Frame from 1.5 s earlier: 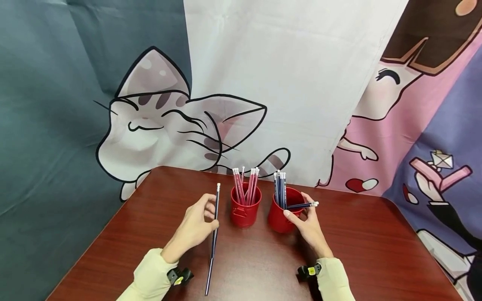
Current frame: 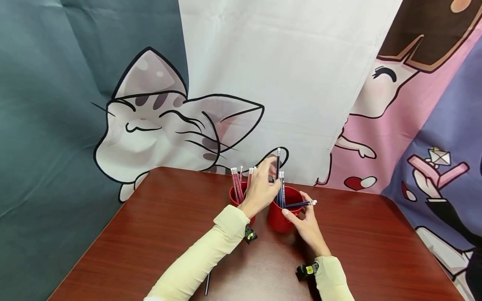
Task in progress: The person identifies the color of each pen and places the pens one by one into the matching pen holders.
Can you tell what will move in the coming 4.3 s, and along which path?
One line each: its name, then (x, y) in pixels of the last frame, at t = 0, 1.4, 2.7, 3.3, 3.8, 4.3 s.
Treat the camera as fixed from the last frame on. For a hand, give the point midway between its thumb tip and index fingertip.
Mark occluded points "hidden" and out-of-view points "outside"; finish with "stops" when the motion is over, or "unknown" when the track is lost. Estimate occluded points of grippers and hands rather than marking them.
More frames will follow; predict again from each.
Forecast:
dark blue pencil with white eraser: (277, 176) (276, 195) hidden hidden hidden hidden
dark blue pencil with white eraser: (209, 278) (209, 278) (209, 278) (212, 261) (212, 262) (215, 258)
left hand: (278, 170) (279, 192) (234, 219) (216, 238) (215, 242) (220, 232)

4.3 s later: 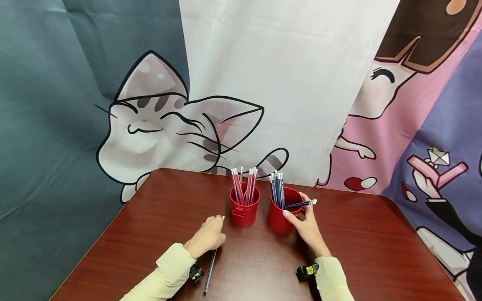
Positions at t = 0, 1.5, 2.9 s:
dark blue pencil with white eraser: (214, 255) (276, 179) (275, 193)
left hand: (220, 232) (278, 164) (278, 190)

